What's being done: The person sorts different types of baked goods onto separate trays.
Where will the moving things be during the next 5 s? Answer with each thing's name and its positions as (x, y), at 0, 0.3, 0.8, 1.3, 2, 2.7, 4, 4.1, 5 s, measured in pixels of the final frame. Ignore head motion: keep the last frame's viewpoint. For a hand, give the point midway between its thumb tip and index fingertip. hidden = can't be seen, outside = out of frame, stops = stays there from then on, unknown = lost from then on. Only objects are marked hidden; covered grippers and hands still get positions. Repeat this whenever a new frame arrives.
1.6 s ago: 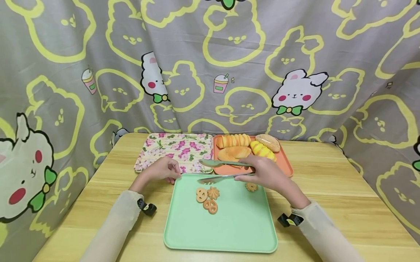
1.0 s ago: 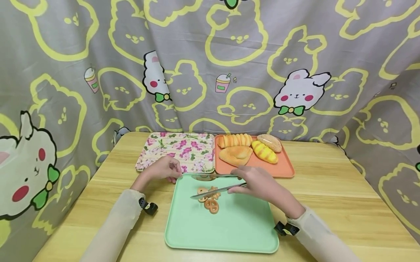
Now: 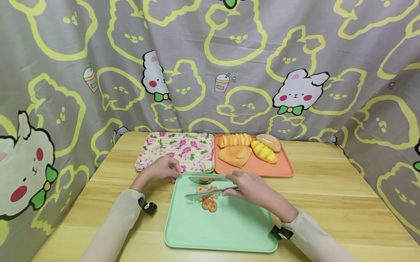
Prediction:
metal tongs: (215, 186) (216, 184) (218, 182) (217, 182) (219, 159) (221, 134) (214, 138) (214, 139) (221, 143)
smiley face cookie: (201, 192) (201, 190) (201, 187) (201, 187) (203, 159) (207, 131) (205, 139) (205, 139) (205, 143)
right hand: (225, 190) (226, 188) (229, 187) (229, 186) (230, 164) (229, 141) (225, 145) (225, 145) (229, 147)

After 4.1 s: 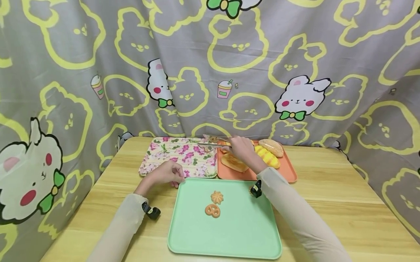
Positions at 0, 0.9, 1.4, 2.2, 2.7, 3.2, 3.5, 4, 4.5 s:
metal tongs: (217, 143) (224, 148) (235, 163) (236, 179) stops
flower-shaped swirl cookie: (217, 197) (217, 197) (217, 197) (217, 197) (217, 197) (215, 193) stops
right hand: (228, 149) (232, 151) (246, 165) (245, 180) (242, 183) stops

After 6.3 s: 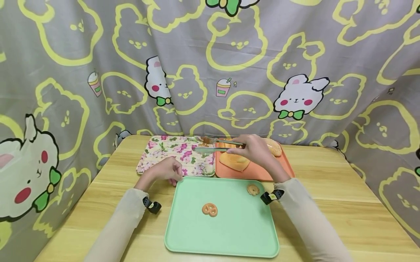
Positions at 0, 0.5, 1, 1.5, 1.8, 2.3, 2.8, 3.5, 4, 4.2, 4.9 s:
metal tongs: (221, 145) (211, 139) (207, 142) (206, 142) (208, 142) (220, 139) (243, 149) (270, 173) (269, 179) (266, 179) (259, 175)
flower-shaped swirl cookie: (206, 145) (199, 138) (198, 142) (197, 144) stops
round scalloped cookie: (253, 190) (253, 190) (253, 190) (253, 190) (253, 190) (253, 190) (253, 190) (253, 190) (252, 188) (250, 187) (242, 181)
right hand: (229, 148) (217, 143) (216, 149) (217, 148) (218, 147) (228, 144) (253, 151) (279, 174) (279, 180) (277, 181) (270, 176)

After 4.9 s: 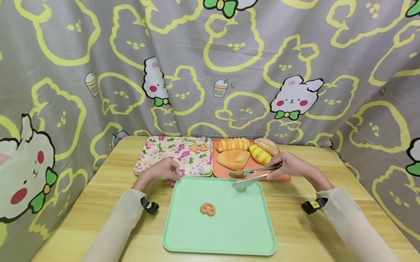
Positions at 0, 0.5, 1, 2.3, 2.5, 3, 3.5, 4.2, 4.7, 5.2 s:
metal tongs: (257, 174) (244, 161) (221, 147) (195, 143) (194, 144) (193, 145) (196, 144) (211, 135) (228, 144) (230, 166)
round scalloped cookie: (240, 180) (226, 164) (205, 147) (184, 142) (183, 144) (184, 145) stops
right hand: (267, 175) (253, 162) (231, 148) (201, 149) (200, 148) (198, 148) (204, 151) (220, 145) (236, 147) (239, 169)

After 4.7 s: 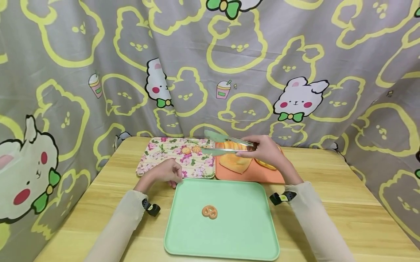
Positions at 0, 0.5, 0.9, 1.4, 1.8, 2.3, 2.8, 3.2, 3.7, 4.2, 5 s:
metal tongs: (231, 146) (233, 168) (228, 185) (225, 195) (226, 193) (222, 190) (221, 189) (221, 191) (221, 189) (222, 183) (223, 163)
pretzel-shaped cookie: (209, 212) (209, 212) (209, 212) (209, 212) (208, 209) (205, 205) (203, 202) (203, 204) (203, 201) (204, 193) (204, 162)
right hand: (238, 149) (241, 172) (237, 186) (235, 194) (236, 192) (232, 191) (231, 191) (230, 193) (231, 193) (232, 184) (234, 166)

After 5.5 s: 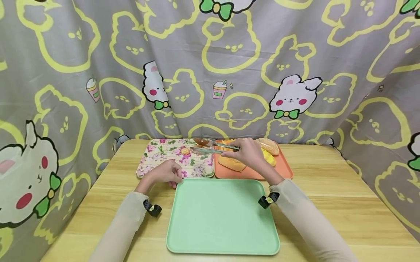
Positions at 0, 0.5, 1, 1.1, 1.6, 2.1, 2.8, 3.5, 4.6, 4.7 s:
metal tongs: (217, 148) (212, 151) (213, 156) (212, 158) (212, 162) (212, 162) (212, 157) (218, 147) (279, 134) (285, 133)
pretzel-shaped cookie: (202, 146) (198, 170) (198, 170) (198, 170) (198, 170) (199, 169) (199, 164) stops
right hand: (225, 151) (220, 156) (222, 162) (221, 163) (219, 164) (223, 168) (219, 161) (225, 153) (285, 143) (292, 145)

